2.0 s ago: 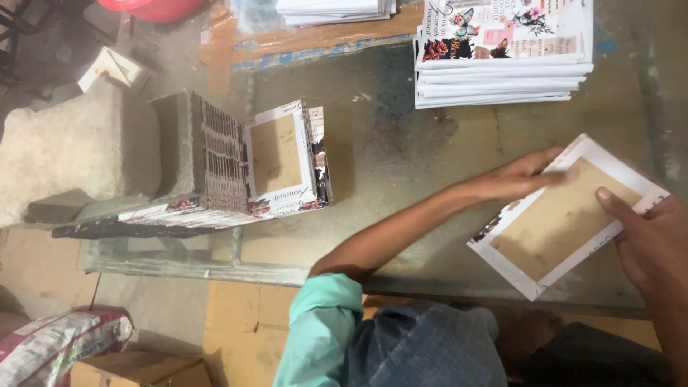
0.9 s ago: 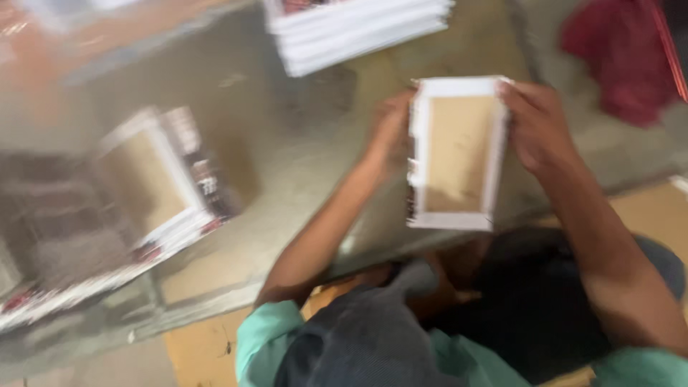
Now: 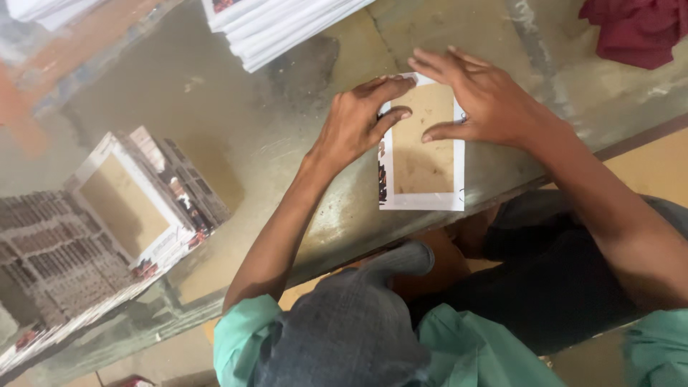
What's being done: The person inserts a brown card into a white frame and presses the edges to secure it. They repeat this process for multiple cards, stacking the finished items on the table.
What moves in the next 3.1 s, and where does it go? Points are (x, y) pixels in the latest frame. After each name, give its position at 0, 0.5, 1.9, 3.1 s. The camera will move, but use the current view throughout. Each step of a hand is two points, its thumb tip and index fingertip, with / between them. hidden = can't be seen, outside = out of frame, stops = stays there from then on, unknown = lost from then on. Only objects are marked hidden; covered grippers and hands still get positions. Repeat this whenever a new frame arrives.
brown card with printed paper cover: (423, 142) (419, 133) (442, 0) (420, 116)
left hand: (405, 119)/(407, 86) outside outside (370, 78)/(389, 65)
right hand: (427, 142)/(423, 55) (422, 126)/(416, 89) (474, 82)/(585, 19) (475, 46)/(458, 65)

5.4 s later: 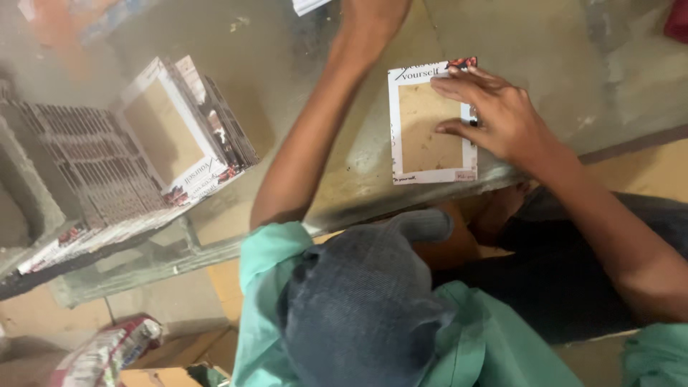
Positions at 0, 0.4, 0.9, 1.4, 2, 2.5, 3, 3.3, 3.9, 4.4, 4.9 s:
brown card with printed paper cover: (433, 123) (423, 132) (420, 131) (339, 31) (137, 146) (147, 147) (157, 148) stops
brown card with printed paper cover: outside outside outside outside outside outside outside outside outside (472, 132) (480, 121)
right hand: (438, 129)/(436, 82) (427, 128)/(455, 64) (427, 123)/(501, 42) (453, 135)/(477, 101) (453, 142)/(478, 118) (461, 129)/(482, 79) (460, 122)/(482, 65) (471, 113)/(509, 44) (545, 43)/outside (522, 134)/(524, 101) (515, 91)/(523, 59)

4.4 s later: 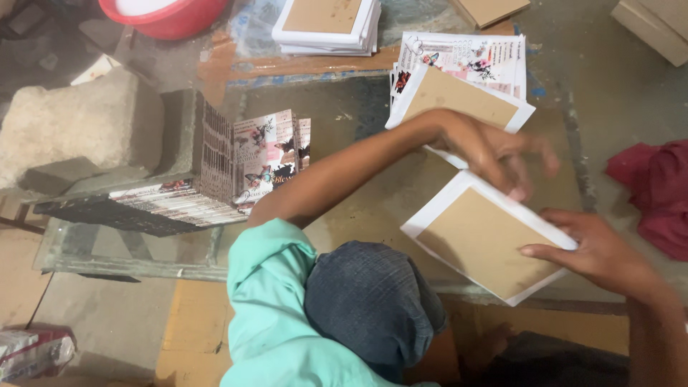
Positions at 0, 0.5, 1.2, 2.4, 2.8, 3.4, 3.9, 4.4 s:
brown card with printed paper cover: (489, 239) (497, 234) (507, 223) (511, 221) (499, 219) (501, 217) (557, 155) (495, 243)
brown card with printed paper cover: (460, 108) (460, 108) (460, 108) (475, 93) (468, 49) (454, 44) stops
left hand: (499, 197)/(541, 168) (490, 207)/(506, 192) (456, 198)/(475, 186) (462, 81)/(483, 49) (446, 30)/(453, 21) (531, 187)/(522, 171) (527, 160)/(523, 156) (481, 198)/(519, 168)
right hand: (528, 251)/(534, 231) (529, 219)/(539, 201) (502, 237)/(557, 201) (492, 242)/(552, 179) (494, 234)/(550, 170) (496, 228)/(565, 171) (547, 205)/(597, 183) (524, 250)/(528, 235)

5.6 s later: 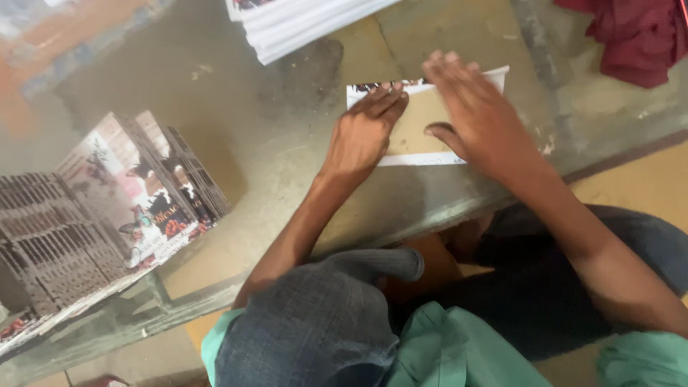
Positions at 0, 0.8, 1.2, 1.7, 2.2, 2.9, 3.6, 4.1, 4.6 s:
brown card with printed paper cover: (426, 120) (424, 115) (416, 118) (414, 121) (399, 103) (432, 129) (424, 138) (424, 127) (427, 125)
left hand: (381, 119)/(401, 96) (434, 128)/(422, 84) (381, 145)/(340, 92) (392, 137)/(363, 80) (397, 81)/(372, 101) (410, 77)/(415, 80) (386, 53)/(398, 87) (394, 56)/(404, 63) (399, 65)/(405, 60)
right hand: (432, 126)/(437, 84) (427, 156)/(477, 71) (436, 155)/(500, 91) (423, 154)/(463, 84) (432, 126)/(505, 44) (488, 58)/(455, 73) (485, 64)/(457, 81) (472, 60)/(452, 67) (466, 71)/(453, 63)

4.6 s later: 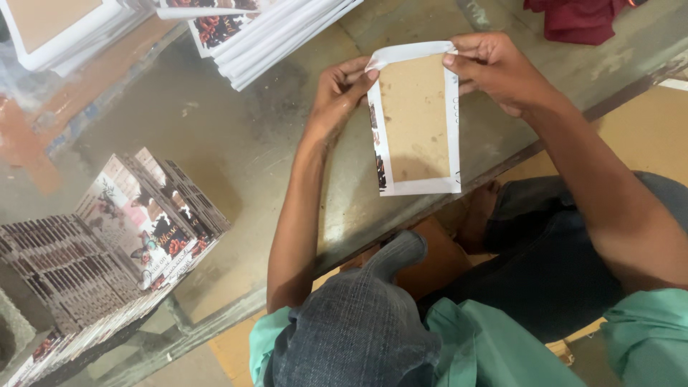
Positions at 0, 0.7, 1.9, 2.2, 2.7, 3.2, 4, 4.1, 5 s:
brown card with printed paper cover: (415, 120) (410, 142) (402, 144) (400, 141) (413, 15) (411, 122) (396, 143) (398, 148) (394, 143)
left hand: (378, 69)/(384, 63) (401, 119)/(402, 86) (479, 44)/(501, 14) (450, 4)/(443, 1) (342, 42)/(339, 10) (364, 79)/(387, 99) (364, 100)/(374, 71) (378, 117)/(378, 76) (412, 54)/(429, 13)
right hand: (444, 64)/(431, 59) (424, 123)/(430, 67) (412, 134)/(482, 52) (402, 141)/(466, 51) (459, 81)/outside (464, 50)/(442, 78) (422, 97)/(414, 82) (421, 103)/(412, 89) (397, 135)/(400, 99)

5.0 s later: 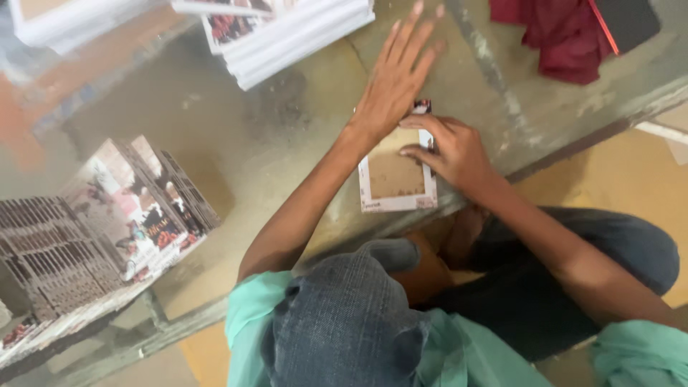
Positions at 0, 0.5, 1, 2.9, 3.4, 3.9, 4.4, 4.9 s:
brown card with printed paper cover: (397, 159) (389, 161) (374, 163) (108, 217) stops
brown card with printed paper cover: (226, 5) (226, 5) hidden (280, 28) (413, 171) (404, 145) (412, 154) (410, 151)
left hand: (419, 77)/(438, 42) (467, 73)/(485, 40) (384, 108)/(374, 100) outside (410, 123)/(413, 113) (387, 122)/(393, 99) (386, 144)/(399, 120) (381, 146)/(394, 128)
right hand: (402, 152)/(407, 118) (396, 150)/(454, 76) (399, 196)/(417, 119) (444, 97)/(493, 28) (440, 160)/(436, 145) (420, 129)/(419, 95) (422, 137)/(418, 125) (395, 160)/(395, 112)

